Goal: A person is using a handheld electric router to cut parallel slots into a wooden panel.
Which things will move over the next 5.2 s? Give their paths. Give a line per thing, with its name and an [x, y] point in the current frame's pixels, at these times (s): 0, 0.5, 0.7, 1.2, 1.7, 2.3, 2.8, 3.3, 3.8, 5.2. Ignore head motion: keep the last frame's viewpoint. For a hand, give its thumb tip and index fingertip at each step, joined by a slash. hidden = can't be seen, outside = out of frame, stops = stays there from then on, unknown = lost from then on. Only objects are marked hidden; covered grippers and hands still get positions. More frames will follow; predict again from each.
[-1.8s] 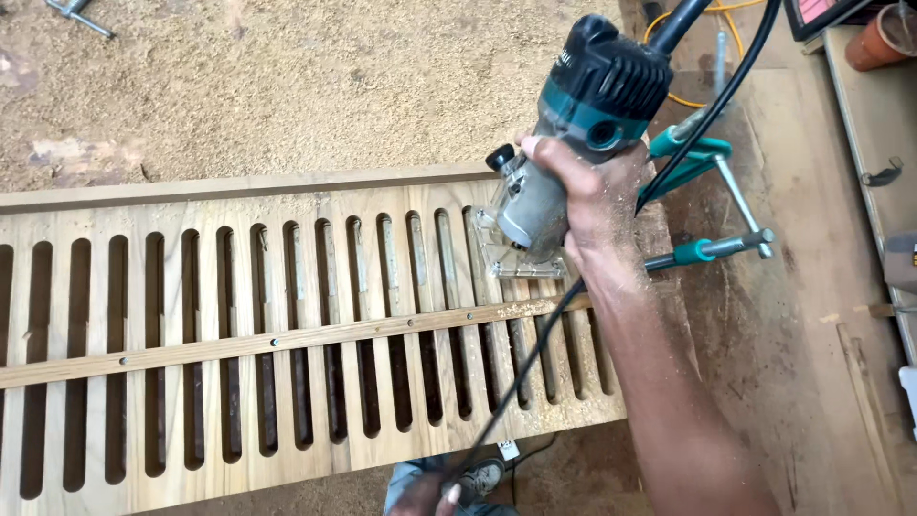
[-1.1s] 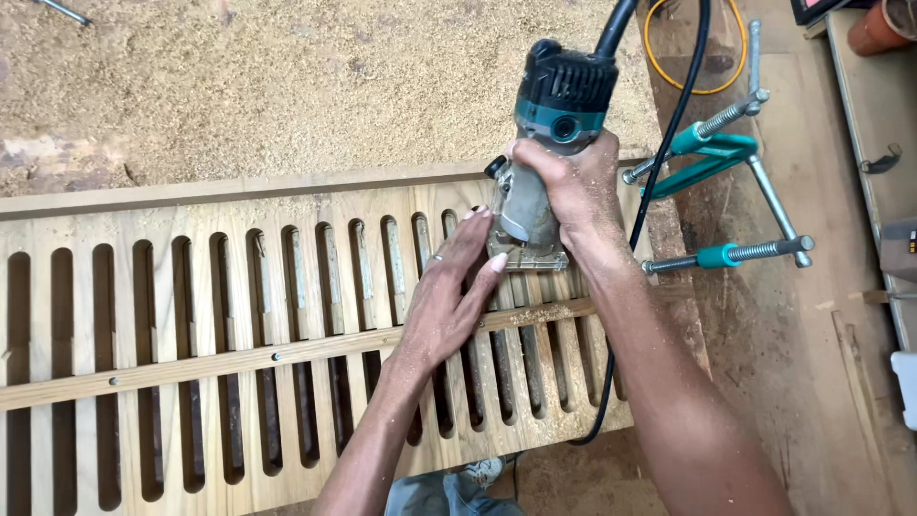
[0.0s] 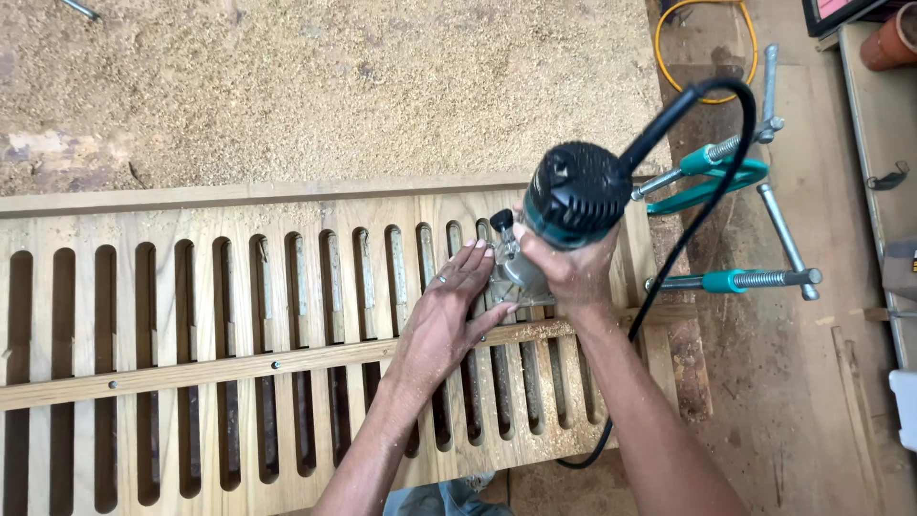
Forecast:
teal and black corded trim router: [562, 215] [566, 253] [567, 254] [563, 259] [568, 255] [566, 238] [564, 219] [565, 205] [571, 196] [560, 221]
left hand: [519, 304]/[492, 257] [519, 310]/[493, 258] [519, 309]/[492, 258] [523, 302]/[493, 254] [523, 299]/[494, 248] [518, 284]/[488, 236] [516, 272]/[488, 228] [515, 263]/[489, 220] [507, 256]/[496, 219] [538, 352]/[534, 313]
right hand: [500, 228]/[543, 181] [499, 257]/[518, 241] [512, 270]/[531, 253] [528, 249]/[527, 244] [520, 250]/[516, 248] [522, 236]/[512, 233] [522, 220]/[514, 220] [506, 208]/[527, 188] [499, 223]/[540, 180] [513, 254]/[538, 215]

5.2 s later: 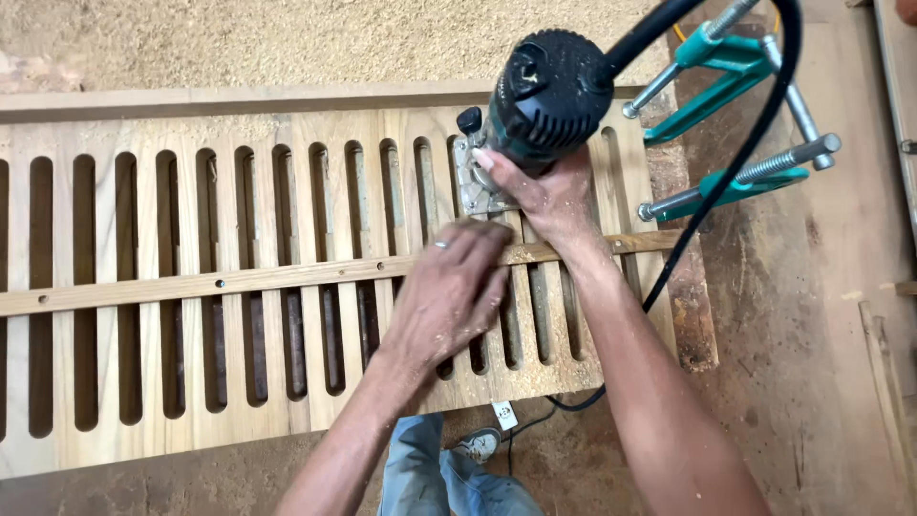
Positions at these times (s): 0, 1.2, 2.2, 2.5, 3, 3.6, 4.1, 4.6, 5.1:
teal and black corded trim router: [533, 118] [533, 118] [549, 161] [551, 156] [553, 168] [545, 169] [536, 143] [528, 99] [534, 100]
left hand: [509, 270]/[507, 230] [510, 281]/[449, 146] [516, 271]/[474, 156] [514, 275]/[471, 159] [511, 276]/[466, 168] [512, 270]/[464, 174] [514, 266]/[456, 141] [511, 287]/[456, 135] [514, 280]/[467, 133]
right hand: [479, 157]/[509, 115] [479, 155]/[494, 137] [468, 198]/[516, 142] [487, 189]/[517, 140] [485, 184]/[520, 132] [472, 182]/[500, 142] [474, 159]/[495, 120] [479, 111]/[499, 69] [489, 115]/[550, 58]

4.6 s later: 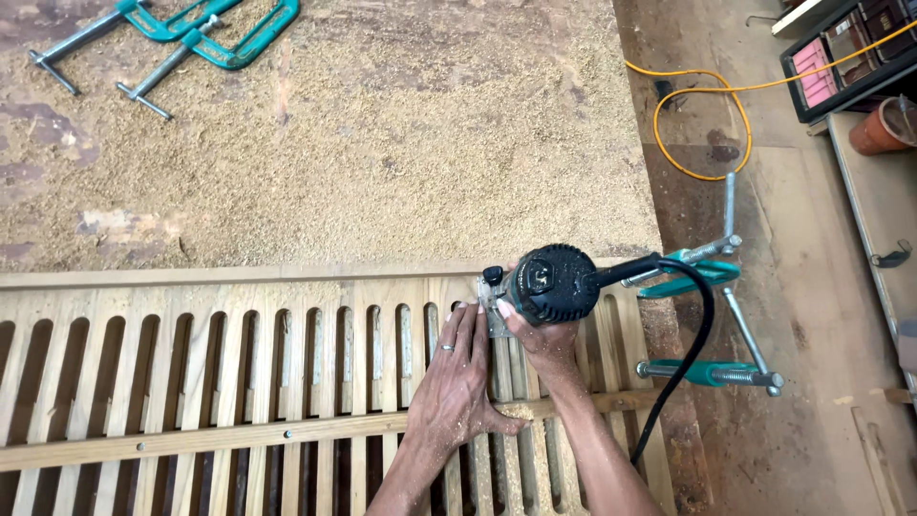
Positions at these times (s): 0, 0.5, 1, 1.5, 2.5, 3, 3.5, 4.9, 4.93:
teal and black corded trim router: [540, 290] [545, 292] [548, 345] [550, 313] [554, 321] [559, 327] [569, 363] [547, 318] [549, 322]
left hand: [522, 437]/[481, 311] [526, 433]/[491, 312] [528, 432]/[487, 350] [525, 439]/[485, 324] [533, 432]/[511, 393] [498, 435]/[477, 409] [511, 430]/[486, 345] [504, 395]/[494, 351] [502, 395]/[494, 355]
right hand: [502, 302]/[518, 270] [510, 309]/[558, 267] [539, 337]/[551, 313] [516, 325]/[536, 301] [517, 337]/[549, 304] [517, 338]/[536, 309] [525, 371]/[546, 331] [505, 320]/[547, 283] [505, 324]/[547, 287]

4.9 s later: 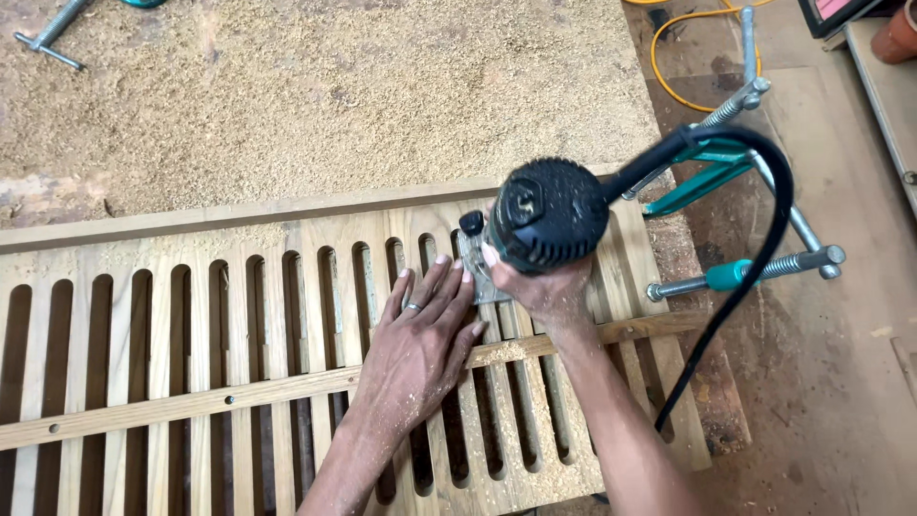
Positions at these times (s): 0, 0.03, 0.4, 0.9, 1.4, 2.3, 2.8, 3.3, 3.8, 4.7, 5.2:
teal and black corded trim router: [533, 229] [536, 234] [548, 252] [539, 194] [514, 174] [465, 192] [497, 245] [514, 272] [515, 269] [500, 203] [488, 186]
left hand: [487, 324]/[473, 278] [485, 325]/[474, 283] [486, 331]/[469, 255] [485, 308]/[466, 245] [476, 292]/[460, 241] [445, 317]/[429, 277] [450, 350]/[430, 282] [446, 336]/[433, 287] [451, 338]/[427, 281] [449, 285]/[423, 243] [447, 274]/[424, 233]
right hand: [483, 240]/[529, 189] [483, 244]/[530, 193] [489, 253]/[541, 204] [494, 218]/[551, 177] [479, 166]/[495, 160] [427, 185]/[448, 178] [445, 266]/[460, 216] [459, 284]/[463, 249] [453, 279]/[462, 244] [449, 220]/[457, 186] [430, 206]/[449, 171]

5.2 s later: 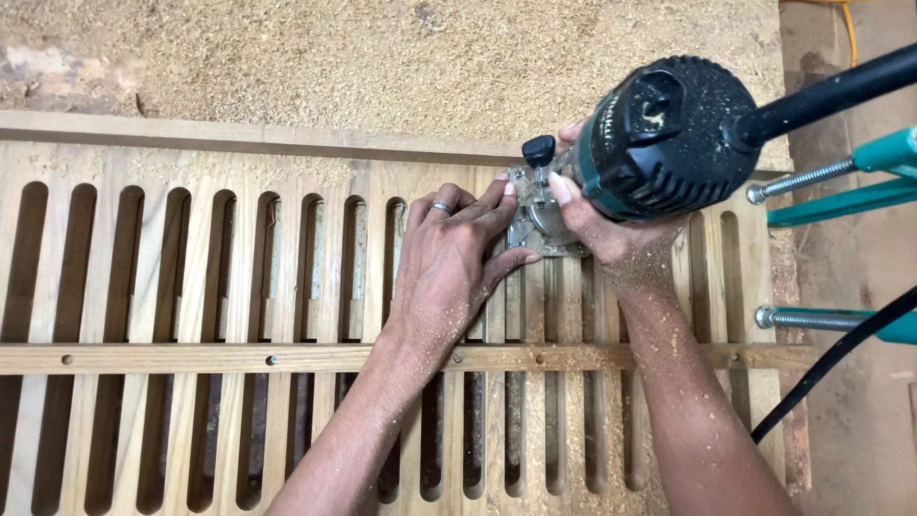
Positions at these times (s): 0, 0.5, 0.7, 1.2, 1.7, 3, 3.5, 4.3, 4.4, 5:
teal and black corded trim router: [630, 161] [638, 172] [637, 199] [636, 257] [639, 206] [639, 227] [639, 273] [647, 293] [648, 292] [640, 293]
left hand: [540, 259]/[518, 204] [563, 320]/[524, 193] [565, 367]/[522, 217] [534, 382]/[517, 265] [561, 373]/[578, 350] [543, 373]/[488, 318] [555, 389]/[533, 243] [544, 392]/[533, 250] [544, 393]/[532, 249] [536, 383]/[525, 247]
right hand: [553, 174]/[591, 133] [563, 195]/[601, 141] [563, 224]/[606, 167] [571, 289]/[619, 211] [562, 234]/[596, 176] [557, 253]/[594, 196] [564, 288]/[584, 228] [570, 301]/[597, 240] stops

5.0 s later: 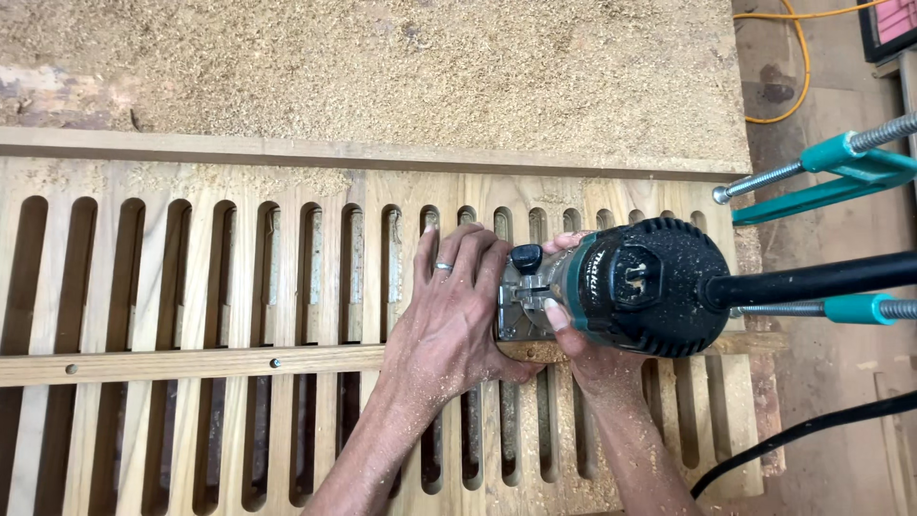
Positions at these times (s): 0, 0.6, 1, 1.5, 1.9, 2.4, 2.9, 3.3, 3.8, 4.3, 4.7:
teal and black corded trim router: [616, 290] [629, 290] [618, 199] [622, 286] [621, 297] [624, 230] [618, 171] [616, 178] [623, 269] [627, 221] [618, 243]
left hand: [525, 380]/[510, 250] [547, 379]/[501, 248] [545, 385]/[499, 226] [457, 256]/[502, 205] [493, 216]/[575, 205] [459, 238]/[477, 204] [518, 254]/[518, 210] [552, 290]/[529, 204] [537, 322]/[532, 268] [563, 373]/[563, 331] [531, 376]/[500, 288]
right hand: [549, 299]/[576, 243] [563, 276]/[633, 233] [556, 191]/[616, 151] [553, 283]/[596, 237] [554, 288]/[604, 241] [604, 260]/[622, 189] [548, 168]/[583, 139] [546, 203]/[551, 161] [547, 287]/[551, 241] [555, 237]/[576, 193] [554, 259]/[562, 216]

